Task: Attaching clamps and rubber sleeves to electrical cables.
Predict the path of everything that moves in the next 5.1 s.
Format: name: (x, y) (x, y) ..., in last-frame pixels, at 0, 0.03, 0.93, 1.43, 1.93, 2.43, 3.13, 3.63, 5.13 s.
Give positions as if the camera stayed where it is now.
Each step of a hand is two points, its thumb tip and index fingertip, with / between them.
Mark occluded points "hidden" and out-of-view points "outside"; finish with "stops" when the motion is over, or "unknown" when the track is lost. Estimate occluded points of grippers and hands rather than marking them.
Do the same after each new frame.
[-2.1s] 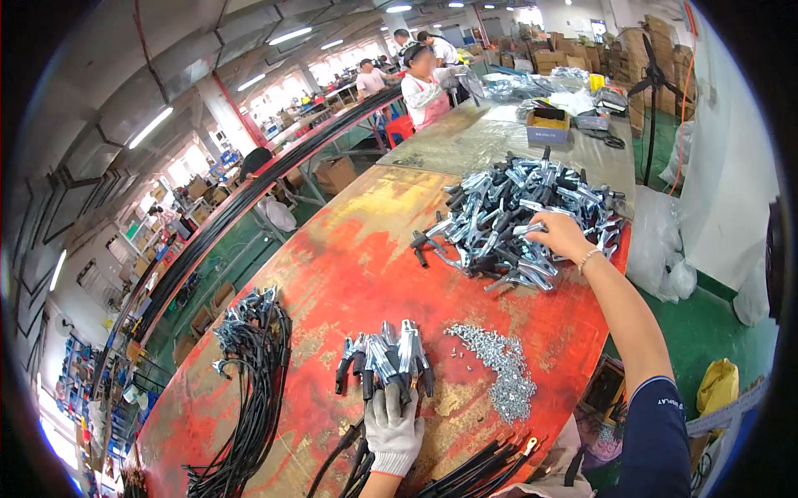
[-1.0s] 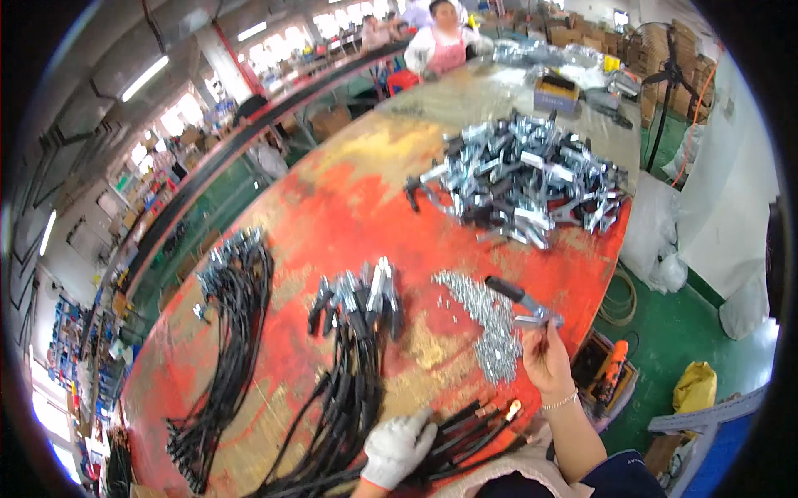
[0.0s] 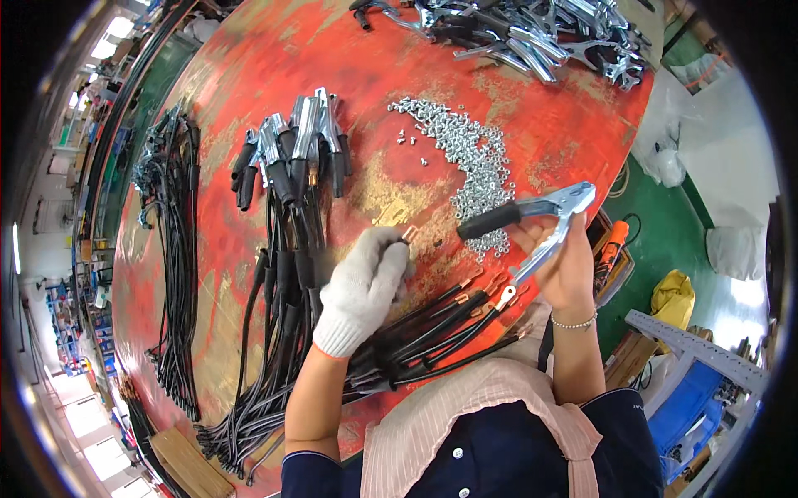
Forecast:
metal clamp with black grip: (546, 214) (546, 215) (501, 210) (497, 241) (498, 250) (495, 247) (493, 244) (442, 204) (495, 235)
black cable with lug and sleeve: (349, 349) (350, 348) (315, 375) (305, 373) (305, 379) (306, 375) (307, 374) hidden (298, 375)
left hand: (406, 253)/(407, 246) (406, 254)/(409, 249) (435, 263)/(435, 259) (434, 272)/(431, 267) (434, 276)/(435, 271) (435, 273)/(434, 269) (431, 267)/(431, 253) (415, 237)/(430, 235) (427, 263)/(417, 215)
right hand: (587, 211)/(549, 191) (587, 212)/(547, 191) (542, 189)/(521, 166) (519, 230)/(510, 191) (513, 242)/(510, 195) (511, 236)/(506, 194) (506, 234)/(494, 193) (435, 168)/(433, 156) (487, 212)/(472, 185)

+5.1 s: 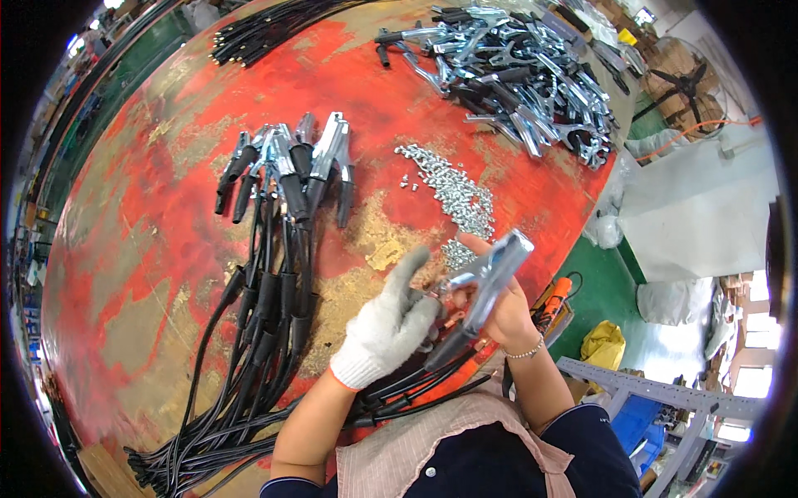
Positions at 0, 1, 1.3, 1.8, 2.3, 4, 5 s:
metal clamp with black grip: (487, 284) (414, 229) (415, 229) (435, 234) stops
black cable with lug and sleeve: (284, 412) (277, 410) (278, 408) (278, 408) (275, 411) (263, 427) hidden
left hand: (428, 304)/(418, 259) (393, 274)/(389, 251) (395, 276)/(389, 251) (403, 283)/(401, 253) (407, 283)/(404, 255) (401, 269)/(397, 242) (408, 283)/(401, 254)
right hand: (484, 263)/(463, 237) (449, 261)/(451, 252) (448, 262)/(450, 252) (432, 268)/(435, 254) (419, 269)/(420, 253) (417, 249)/(420, 243) (410, 267)/(417, 256)

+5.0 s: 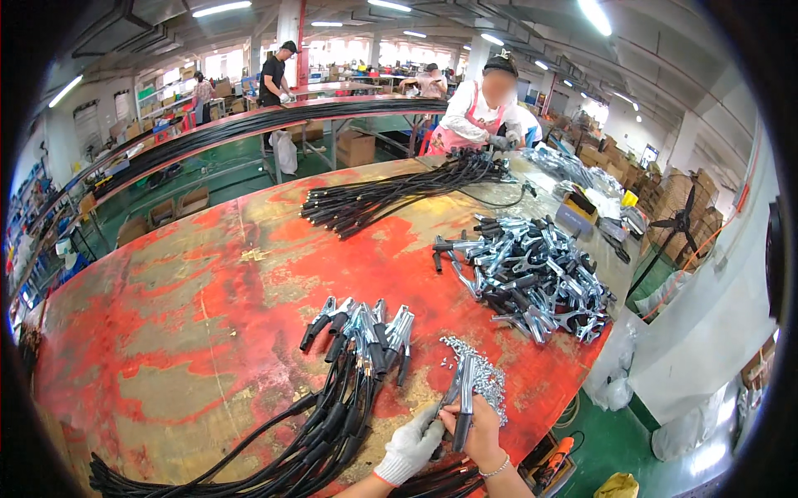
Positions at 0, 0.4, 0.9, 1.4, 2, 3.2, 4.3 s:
metal clamp with black grip: (464, 392) (466, 394) (464, 397) (459, 398) (430, 362) (416, 357) (416, 357)
metal clamp with black grip: hidden hidden hidden hidden hidden (559, 418) (504, 432)
black cable with lug and sleeve: hidden hidden hidden hidden hidden outside (328, 493)
left hand: (441, 426)/(438, 408) (440, 426)/(438, 410) (437, 426)/(437, 409) (436, 427)/(436, 410) (408, 401)/(395, 380) (447, 460)/(442, 450) (449, 449)/(444, 451)
right hand: (444, 415)/(451, 408) (444, 416)/(452, 408) (449, 419)/(452, 411) (449, 425)/(451, 413) (543, 330)/(551, 313) (570, 423)/(561, 411) (521, 431)/(504, 418)

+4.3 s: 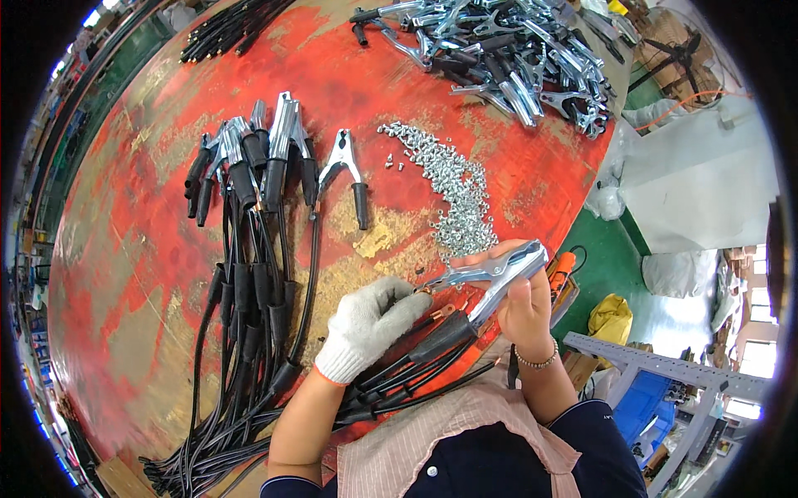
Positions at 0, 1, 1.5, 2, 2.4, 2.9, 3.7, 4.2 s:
metal clamp with black grip: (495, 280) (484, 294) (387, 215) (433, 231) (408, 222) (418, 224) (480, 254) (490, 264)
left hand: (419, 302)/(414, 304) (423, 298)/(421, 289) (387, 259)/(397, 258) (395, 268)/(405, 260) (383, 265)/(394, 256) (387, 265)/(399, 256) (415, 290)/(419, 275) (421, 298)/(425, 280)
right hand: (523, 283)/(493, 251) (508, 299)/(482, 264) (463, 209)/(469, 205) (461, 202)/(466, 198) (460, 205)/(460, 197) (452, 213)/(448, 209) (436, 253)/(437, 252) (444, 268)/(435, 260)

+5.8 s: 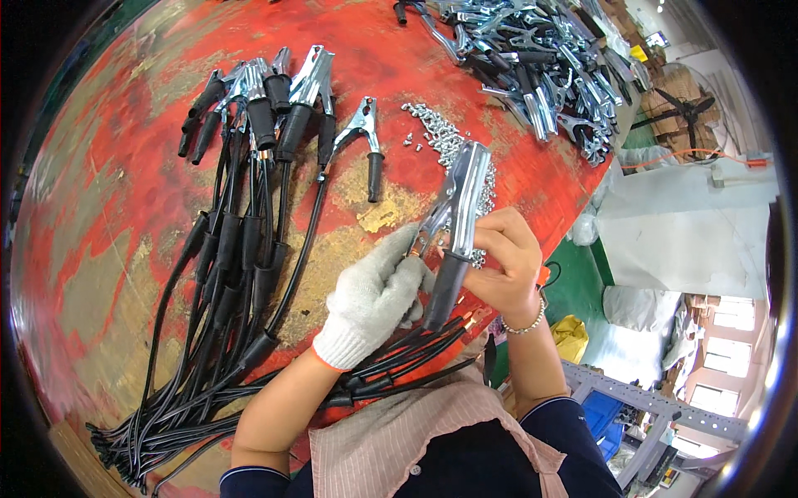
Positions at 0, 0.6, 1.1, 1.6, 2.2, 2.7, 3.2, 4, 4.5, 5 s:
metal clamp with black grip: (460, 218) (461, 217) (461, 218) (462, 218) (462, 216) (458, 217) (446, 215) (463, 221) (357, 134) (353, 135)
right hand: (445, 254)/(455, 241) (429, 252)/(436, 238) (427, 251)/(433, 239) (429, 251)/(431, 238) (432, 251)/(435, 236) (429, 250)/(431, 234) (426, 262)/(427, 246) (438, 279)/(441, 264) (540, 137)/(564, 114) (576, 107)/(573, 99)

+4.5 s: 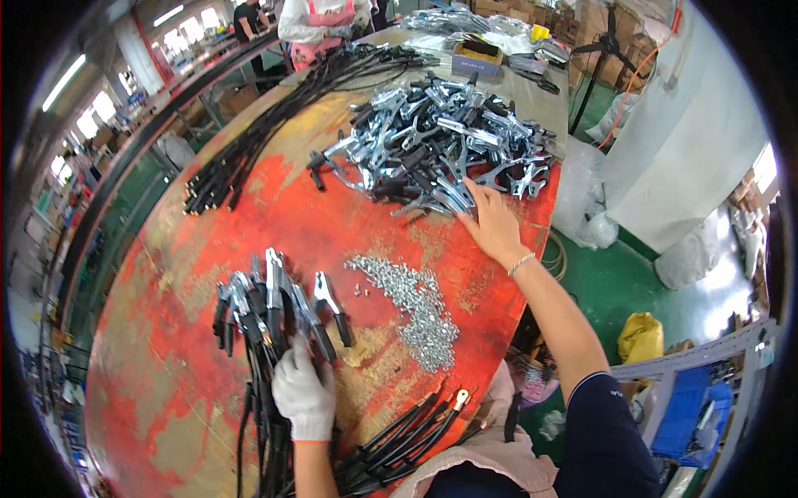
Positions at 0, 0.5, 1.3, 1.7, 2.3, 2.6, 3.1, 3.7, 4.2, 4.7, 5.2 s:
metal clamp with black grip: hidden (461, 162) (499, 337) (482, 344) (435, 349) (435, 351) (432, 350) (422, 342) (445, 355) (460, 356) (376, 343)
black cable with lug and sleeve: hidden hidden (335, 476) (333, 442) (323, 461) (325, 461) (321, 461) (298, 481) stops
left hand: (324, 370)/(299, 343) (312, 365)/(306, 345) (391, 402)/(386, 389) (364, 361)/(371, 364) (398, 382)/(395, 395) (398, 383)/(392, 393) (396, 380)/(397, 372) (389, 379)/(395, 370) (400, 391)/(407, 381) (398, 391)/(397, 365) (369, 376)/(377, 362)
right hand: (458, 217)/(464, 183) (470, 168)/(468, 160) (531, 333)/(499, 315) (512, 334)/(484, 317) (456, 337)/(431, 326) (452, 339)/(428, 329) (450, 314)/(419, 316) (365, 291)/(372, 285) (417, 366)/(419, 364) (441, 361)/(432, 363) (441, 374)/(445, 365)

